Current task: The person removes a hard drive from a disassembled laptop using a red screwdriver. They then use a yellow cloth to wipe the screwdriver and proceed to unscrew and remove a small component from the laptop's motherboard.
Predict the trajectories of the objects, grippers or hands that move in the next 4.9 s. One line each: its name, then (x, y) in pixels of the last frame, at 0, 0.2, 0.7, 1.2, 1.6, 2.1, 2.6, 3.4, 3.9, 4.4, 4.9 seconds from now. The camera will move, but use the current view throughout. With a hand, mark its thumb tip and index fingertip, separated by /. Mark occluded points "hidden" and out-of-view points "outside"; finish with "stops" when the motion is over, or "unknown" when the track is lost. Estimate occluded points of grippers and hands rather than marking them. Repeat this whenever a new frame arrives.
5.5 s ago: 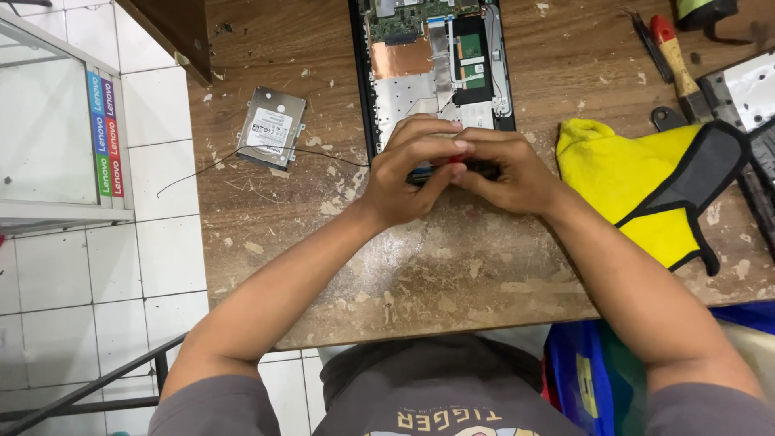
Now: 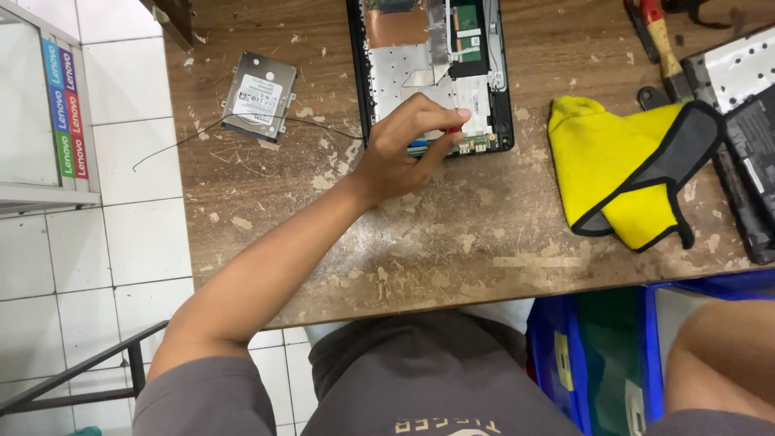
left hand: (460, 136)/(468, 117) (460, 140)/(465, 120) (440, 138)/(472, 123) (457, 135)/(478, 119) (464, 141)/(477, 114) (463, 139)/(471, 116) (462, 141)/(479, 121) (464, 141)/(476, 120) (460, 142)/(462, 121) (458, 142)/(471, 119) (469, 147)/(470, 121)
right hand: (700, 36)/(706, 23) (580, 88)/(589, 74) (434, 155)/(451, 134) (441, 155)/(446, 143) (452, 144)/(441, 136) (442, 144)/(456, 144) (443, 143)/(447, 136) (436, 148)/(445, 139) (442, 144)/(450, 138) (439, 145)/(444, 143) (441, 148)/(440, 151)

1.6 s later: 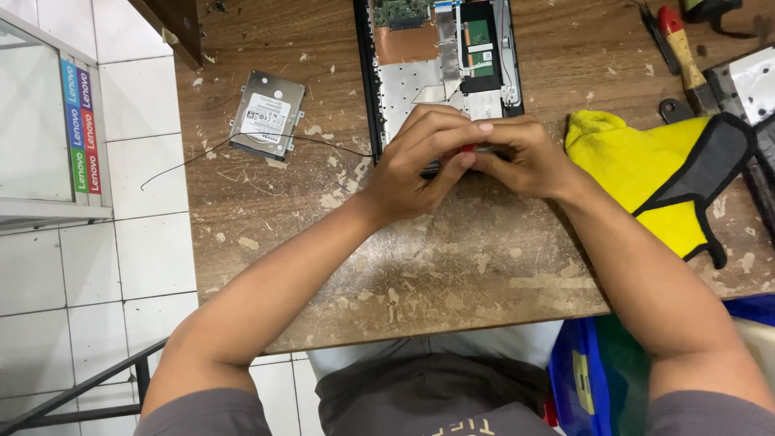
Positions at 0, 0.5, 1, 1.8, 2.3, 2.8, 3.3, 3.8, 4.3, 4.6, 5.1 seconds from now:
left hand: (478, 157)/(491, 130) (476, 155)/(484, 132) (475, 157)/(493, 136) (477, 157)/(490, 135) (473, 158)/(475, 136) (470, 158)/(484, 134) (482, 163)/(484, 136) (477, 162)/(483, 137) (476, 162)/(477, 136) stops
right hand: (464, 159)/(451, 151) (453, 159)/(468, 159) (454, 159)/(458, 151) (446, 163)/(456, 154) (453, 160)/(461, 153) (449, 161)/(455, 158) (452, 164)/(451, 167) (453, 163)/(457, 161) (446, 164)/(451, 165) (451, 162)/(461, 154) (451, 159)/(456, 155)

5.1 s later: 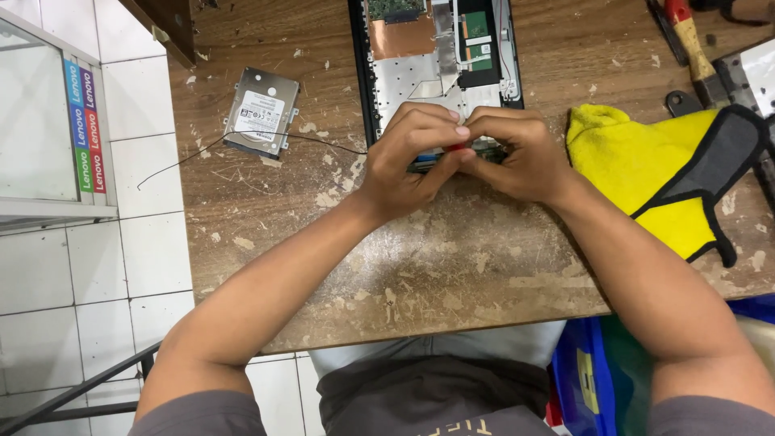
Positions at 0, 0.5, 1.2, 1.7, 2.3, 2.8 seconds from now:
left hand: (471, 153)/(469, 134) (467, 152)/(469, 136) (466, 153)/(476, 132) (459, 152)/(474, 131) (471, 153)/(487, 131) (468, 150)/(486, 128)

